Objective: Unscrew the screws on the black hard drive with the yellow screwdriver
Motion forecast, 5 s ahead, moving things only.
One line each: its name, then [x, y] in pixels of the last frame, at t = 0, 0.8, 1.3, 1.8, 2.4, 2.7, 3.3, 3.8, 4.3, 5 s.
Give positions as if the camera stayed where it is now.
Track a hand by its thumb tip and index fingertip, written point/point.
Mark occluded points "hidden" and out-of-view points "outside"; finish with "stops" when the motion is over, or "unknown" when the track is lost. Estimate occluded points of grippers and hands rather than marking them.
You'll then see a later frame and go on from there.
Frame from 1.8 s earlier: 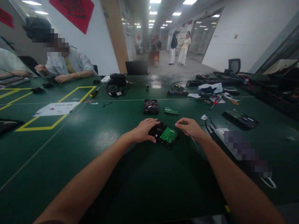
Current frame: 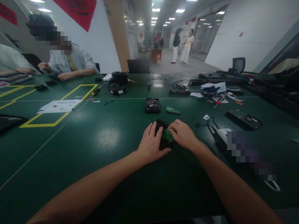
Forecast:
left hand: [170, 149]/[165, 127] [164, 145]/[164, 124] [165, 144]/[165, 126] [165, 144]/[165, 129] [165, 143]/[160, 123] [163, 144]/[162, 124] stops
right hand: [170, 128]/[169, 130] [172, 127]/[171, 127] [173, 126]/[172, 127] [174, 124]/[173, 126] [173, 126]/[171, 127] [171, 128]/[170, 129] [170, 129]/[168, 130] [170, 128]/[169, 129] [182, 122]/[178, 114] [185, 116]/[184, 104]

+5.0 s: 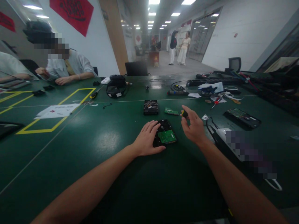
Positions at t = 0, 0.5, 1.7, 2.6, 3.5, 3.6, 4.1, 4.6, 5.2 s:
yellow and black screwdriver: [184, 115] [186, 114] [175, 120] stops
left hand: [164, 148]/[162, 124] [165, 148]/[168, 138] stops
right hand: [184, 117]/[182, 105] [183, 117]/[188, 103] [173, 123]/[178, 108] [173, 123]/[172, 109] [173, 123]/[175, 109] [173, 123]/[175, 109] [171, 124]/[173, 111] [173, 123]/[174, 111] [174, 123]/[175, 110]

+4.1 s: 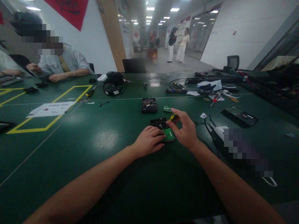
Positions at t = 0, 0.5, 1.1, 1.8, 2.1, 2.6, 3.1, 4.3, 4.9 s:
right hand: [169, 122]/[171, 109] [171, 122]/[173, 109] [172, 121]/[174, 108] [173, 120]/[173, 109] [174, 121]/[173, 108] [172, 120]/[173, 107] [171, 121]/[172, 108] [164, 121]/[166, 110] [168, 119]/[169, 109]

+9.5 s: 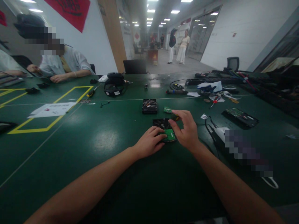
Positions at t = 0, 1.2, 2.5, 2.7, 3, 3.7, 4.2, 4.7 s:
right hand: [173, 120]/[172, 110] [175, 115]/[171, 109] [177, 114]/[173, 112] [175, 115]/[171, 113] [177, 116]/[174, 113] [176, 113]/[171, 110] [168, 111]/[168, 110] [172, 111]/[173, 111]

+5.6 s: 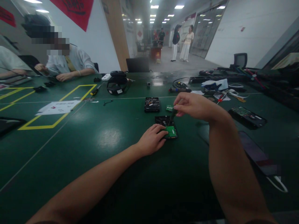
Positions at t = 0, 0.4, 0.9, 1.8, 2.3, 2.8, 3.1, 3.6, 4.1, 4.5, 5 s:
black hard drive with green circuit board: [166, 128] [166, 128] [166, 128] [164, 127] [160, 126] stops
yellow and black screwdriver: [172, 116] [173, 116] [173, 115] [171, 115] [166, 113] stops
left hand: [165, 139]/[169, 133] [166, 139]/[169, 133] [166, 140]/[170, 130] [162, 140]/[159, 121] [158, 139]/[154, 120] [163, 140]/[164, 128] [161, 138]/[164, 131] [160, 138]/[163, 131] [160, 136]/[163, 130] stops
right hand: [174, 108]/[175, 107] [175, 107]/[175, 106] [176, 107]/[176, 106] [174, 106]/[173, 106] [167, 106]/[167, 105] [166, 104]/[168, 106] [166, 104]/[170, 105] [166, 104]/[170, 105] [165, 103]/[168, 103] [168, 102]/[165, 101] [167, 104]/[165, 102]

